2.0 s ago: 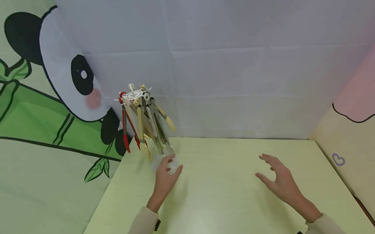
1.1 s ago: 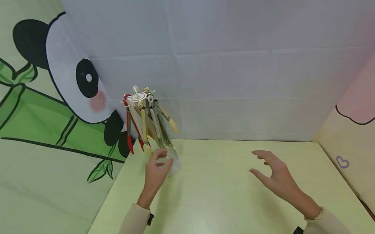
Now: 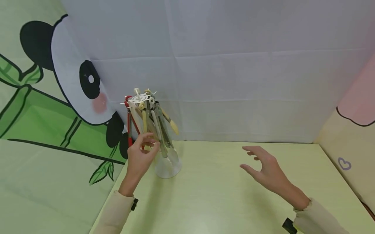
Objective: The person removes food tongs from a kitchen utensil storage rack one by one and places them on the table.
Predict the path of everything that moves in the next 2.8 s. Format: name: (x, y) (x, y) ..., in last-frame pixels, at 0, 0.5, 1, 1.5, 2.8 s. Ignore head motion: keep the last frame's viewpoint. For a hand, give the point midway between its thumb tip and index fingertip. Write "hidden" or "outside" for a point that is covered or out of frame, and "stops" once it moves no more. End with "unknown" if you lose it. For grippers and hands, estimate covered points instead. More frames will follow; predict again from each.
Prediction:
left hand: (151, 139) (145, 130) (135, 118) (128, 108) (127, 92)
right hand: (236, 157) (228, 154) (221, 148) (211, 145) (185, 143)

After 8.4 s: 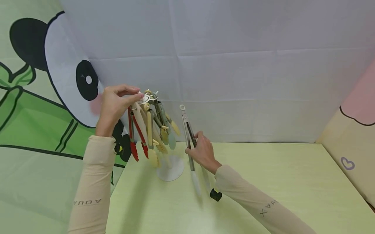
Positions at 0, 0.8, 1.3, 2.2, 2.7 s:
steel tongs with white tips: (193, 148) (194, 157) (194, 164) (195, 172) (196, 174)
right hand: (186, 143) (187, 150) (186, 157) (187, 163) (188, 165)

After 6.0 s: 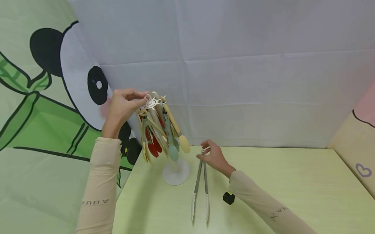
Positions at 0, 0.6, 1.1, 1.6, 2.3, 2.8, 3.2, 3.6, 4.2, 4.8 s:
right hand: (193, 150) (187, 140) (178, 134) (171, 134) (165, 134) (163, 132) (161, 131) (161, 133) (164, 133) (167, 131)

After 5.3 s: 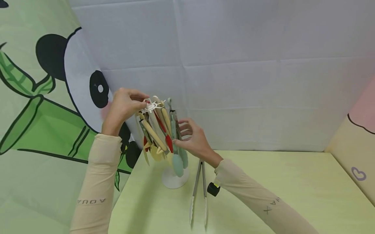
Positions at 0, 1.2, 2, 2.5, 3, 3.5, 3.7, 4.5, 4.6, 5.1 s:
steel tongs with teal tips: (176, 138) (194, 137) (209, 141) (215, 146) (218, 155) (220, 165) (220, 166) (219, 175) (219, 176) (219, 180)
right hand: (171, 132) (187, 130) (202, 134) (207, 137) (211, 144) (212, 152) (213, 154) (212, 163) (211, 163) (211, 167)

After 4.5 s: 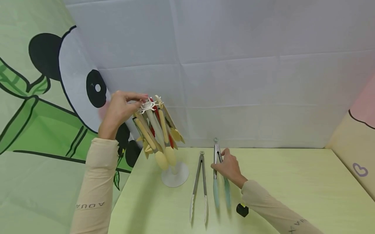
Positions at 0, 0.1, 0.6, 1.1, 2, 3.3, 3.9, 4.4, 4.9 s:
steel tongs with teal tips: (220, 172) (219, 173) (219, 177) (221, 181) (221, 183) (219, 187) stops
right hand: (212, 160) (211, 161) (211, 165) (212, 169) (211, 171) (210, 175) (211, 168) (206, 159) (203, 154)

